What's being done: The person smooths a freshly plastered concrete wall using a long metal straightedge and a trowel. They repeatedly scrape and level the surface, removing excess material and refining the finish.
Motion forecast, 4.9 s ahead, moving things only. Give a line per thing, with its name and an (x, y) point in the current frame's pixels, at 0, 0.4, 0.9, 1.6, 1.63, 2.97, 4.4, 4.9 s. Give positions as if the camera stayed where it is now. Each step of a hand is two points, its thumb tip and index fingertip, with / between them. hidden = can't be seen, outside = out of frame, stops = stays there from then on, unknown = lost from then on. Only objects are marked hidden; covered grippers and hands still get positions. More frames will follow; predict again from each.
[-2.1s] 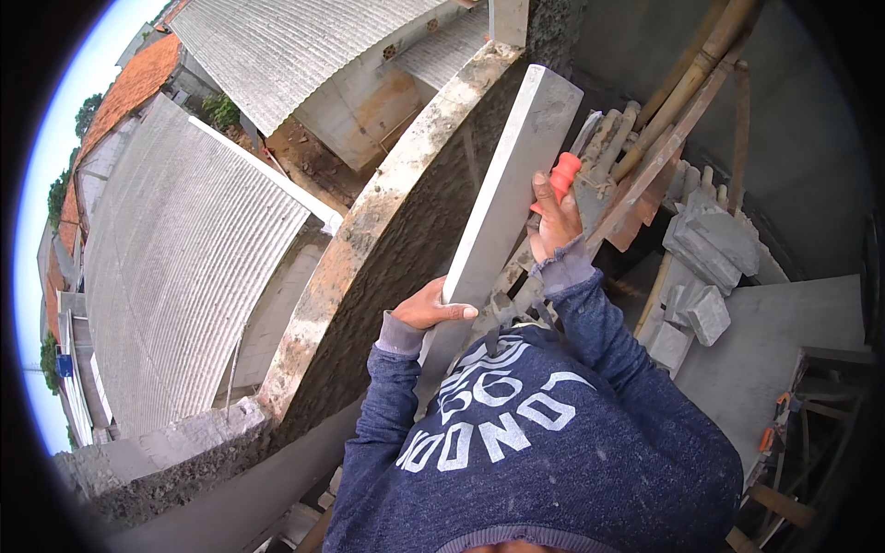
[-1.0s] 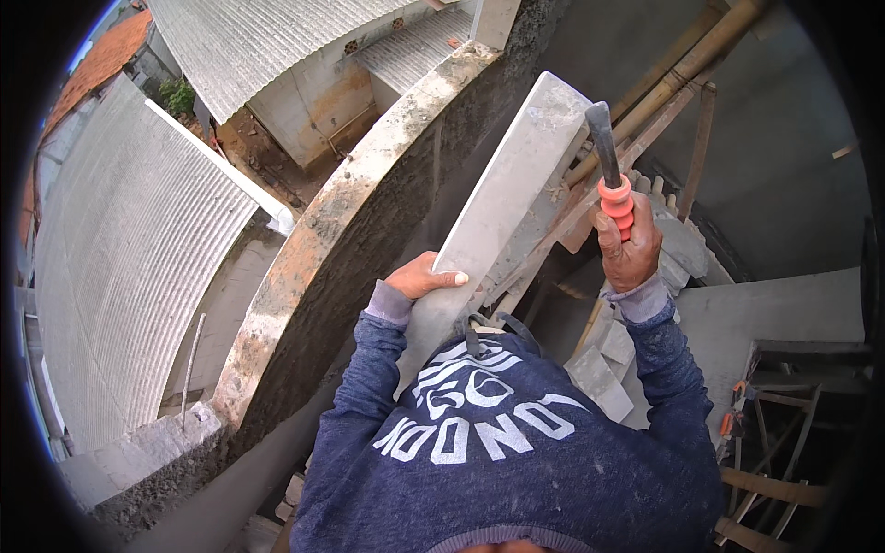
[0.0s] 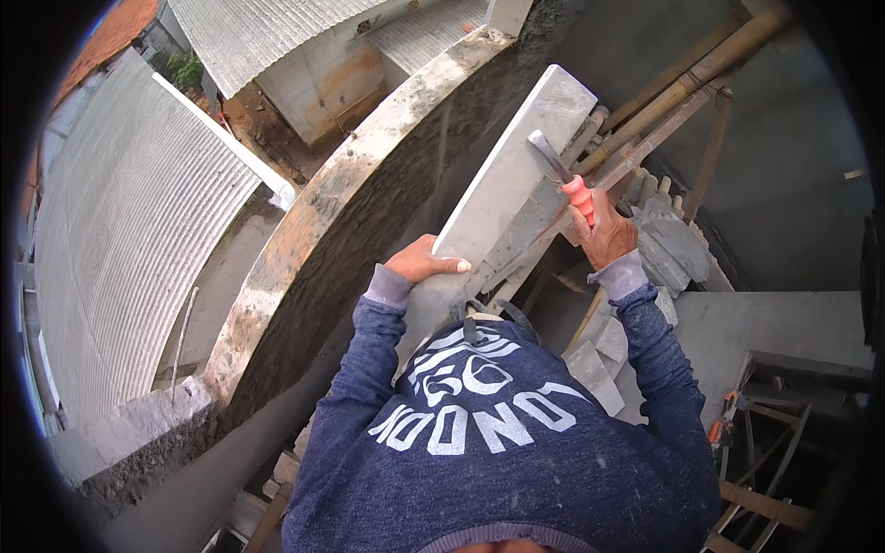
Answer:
long hollow aluminum straightedge: (484, 214) (473, 210) (474, 216) (470, 232) (470, 225) (458, 223) (465, 238) (460, 238)
chisel with orange handle: (571, 184) (636, 214) (653, 229) (605, 189) (607, 196) (557, 176) stops
left hand: (467, 271)/(466, 257) (462, 265)/(459, 256) (461, 273)/(456, 262) (459, 272)/(456, 266) (459, 274)/(456, 267) (446, 270)/(447, 260) (453, 284)/(450, 277) (448, 283)/(447, 275)
right hand: (582, 211)/(599, 198) (601, 227)/(606, 209) (587, 214)/(606, 200) (569, 197)/(589, 182) (573, 201)/(593, 186) (559, 201)/(575, 185) (565, 192)/(579, 174) (558, 195)/(576, 178)

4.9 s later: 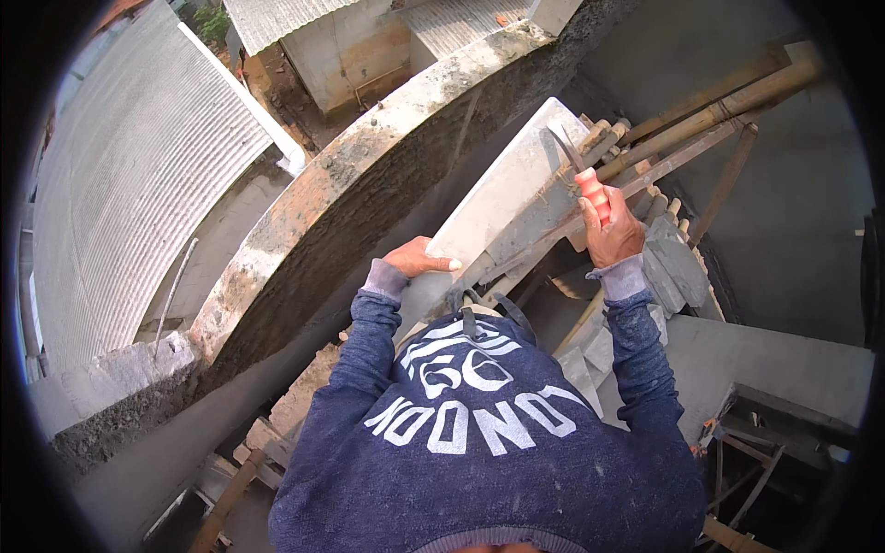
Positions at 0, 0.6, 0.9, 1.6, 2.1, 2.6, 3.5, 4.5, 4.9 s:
long hollow aluminum straightedge: (474, 224) (479, 229) (482, 231) (490, 184) (428, 249) (412, 284) (396, 286) (423, 164) (424, 226)
chisel with orange handle: (585, 177) (610, 172) (581, 145) (543, 131) (521, 135) (507, 167) (511, 165) (554, 170) (633, 204)
left hand: (456, 267)/(456, 259) (439, 282)/(445, 271) (430, 293)/(435, 281) (483, 258)/(439, 180) (456, 277)/(404, 218) (441, 304)/(364, 236) (417, 286)/(358, 234) (431, 213)/(383, 154) (468, 210)/(426, 156)
right hand: (583, 197)/(603, 184) (609, 179)/(589, 169) (602, 177)/(548, 148) (557, 152)/(505, 137) (548, 155)/(487, 154) (498, 197)/(483, 179) (497, 192)/(493, 156) (556, 195)/(533, 179) (626, 209)/(602, 190)

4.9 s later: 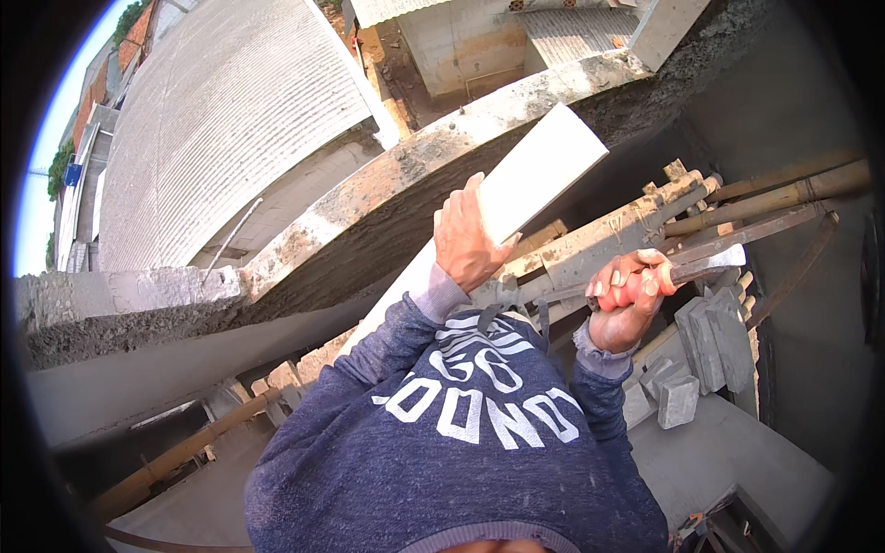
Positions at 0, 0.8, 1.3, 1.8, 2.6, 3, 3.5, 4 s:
long hollow aluminum straightedge: (463, 242) (454, 258) (450, 277) (451, 291) (442, 271) (420, 283) (385, 299) (296, 309)
chisel with orange handle: (664, 278) (664, 281) (597, 225) (549, 304) (626, 266) (581, 235) (571, 196) (432, 119)
left hand: (510, 237)/(479, 176) (523, 237)/(496, 183) (537, 249)/(511, 196) (545, 264)/(524, 211) (522, 259)/(500, 196) (505, 255)/(475, 193) (483, 272)/(408, 209) (327, 297)/(276, 283)
right hand: (652, 281)/(638, 254) (686, 254)/(661, 259) (539, 182)/(553, 200) (521, 281)/(551, 278) (633, 233)/(622, 217) (580, 209)/(572, 197) (559, 158)/(557, 153) (382, 74)/(394, 81)

